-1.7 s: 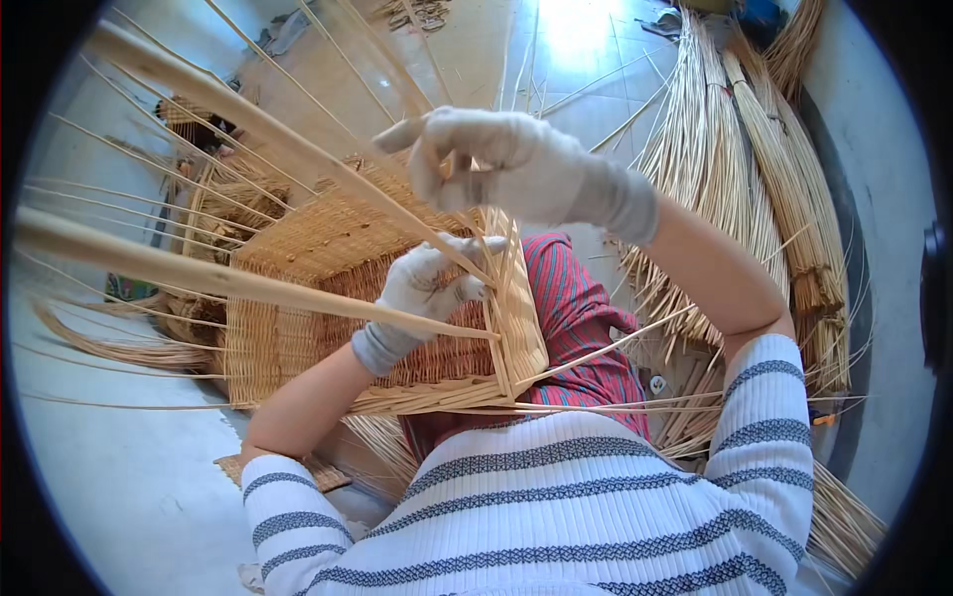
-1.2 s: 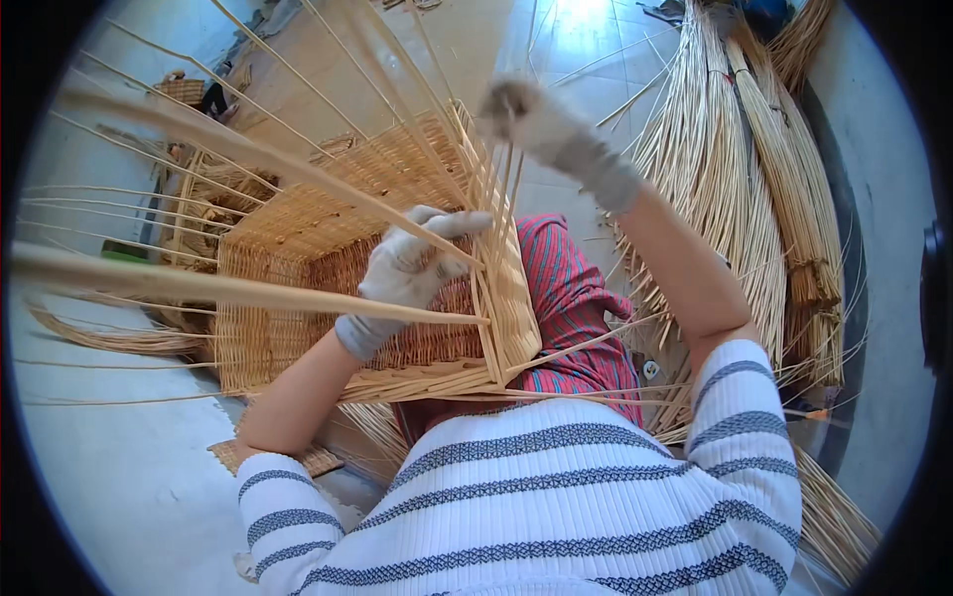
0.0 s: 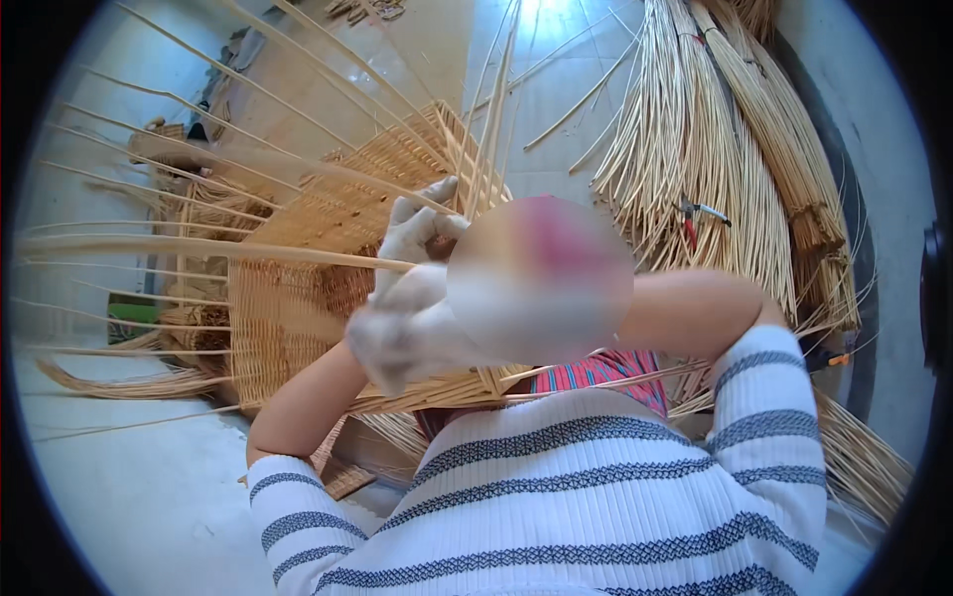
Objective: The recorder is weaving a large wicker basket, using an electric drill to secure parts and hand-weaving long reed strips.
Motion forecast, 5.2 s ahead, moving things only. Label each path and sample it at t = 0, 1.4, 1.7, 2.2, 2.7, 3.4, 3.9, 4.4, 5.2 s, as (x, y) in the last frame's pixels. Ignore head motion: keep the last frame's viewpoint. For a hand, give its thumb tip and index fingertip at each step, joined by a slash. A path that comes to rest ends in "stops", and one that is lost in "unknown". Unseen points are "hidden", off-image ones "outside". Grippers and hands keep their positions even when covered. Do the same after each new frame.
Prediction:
large rectangular wicker basket: (365, 276) (382, 267) (373, 261) (382, 263) (383, 261) (377, 260) (373, 251) (367, 267) (359, 288)
left hand: (497, 262)/(476, 225) (437, 196)/(465, 193) (445, 196)/(465, 190) (448, 203)/(461, 172) (454, 216)/(456, 177) (475, 207)/(474, 175) (496, 205)/(465, 148) (493, 195)/(478, 175) (447, 171)/(485, 160)
right hand: (388, 336)/(386, 347) (490, 171)/(479, 125) (440, 120)/(416, 71) (449, 95)/(448, 86) (479, 124)/(496, 117) (482, 311)/(504, 271) (433, 224)/(432, 224) (607, 125)/(543, 174) (442, 212)/(433, 141)

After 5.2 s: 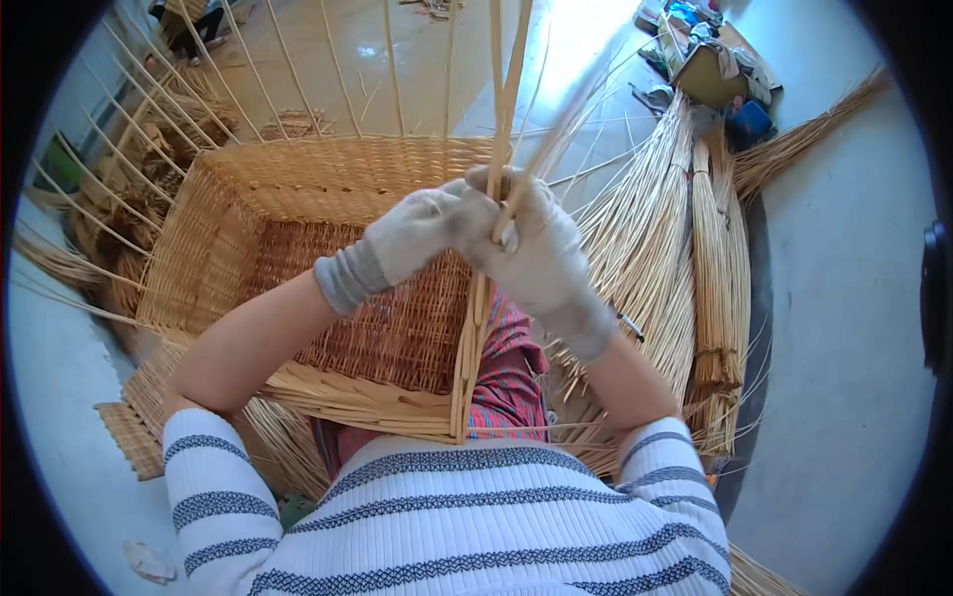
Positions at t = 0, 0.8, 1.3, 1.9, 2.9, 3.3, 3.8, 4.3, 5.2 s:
large rectangular wicker basket: (335, 283) (356, 259) (354, 265) (347, 261) (332, 274) (329, 268) (336, 270) (353, 260) (371, 257)
left hand: (484, 216)/(508, 219) (496, 217)/(492, 218) (477, 205)/(478, 213) (477, 210)/(486, 181) (491, 200)/(500, 182) (485, 182)/(501, 175) (508, 172)/(508, 178) (502, 187)/(510, 185) (511, 186)/(508, 163)
right hand: (457, 250)/(481, 179) (523, 143)/(546, 150) (529, 212)/(540, 188) (489, 152)/(479, 85) (607, 169)/(574, 181) (468, 163)/(522, 117) (575, 67)/(579, 35) (530, 123)/(544, 116) (526, 148)/(528, 135)

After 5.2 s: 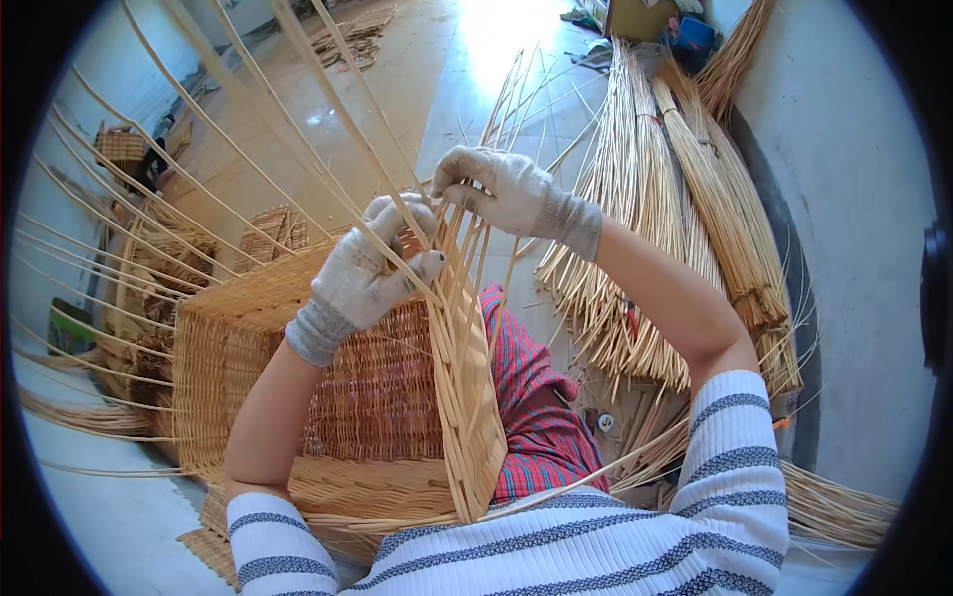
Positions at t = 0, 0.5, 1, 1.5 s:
right hand: (450, 200)/(448, 183) (483, 233)/(476, 211) (432, 175)/(425, 141) (402, 134)/(432, 150)

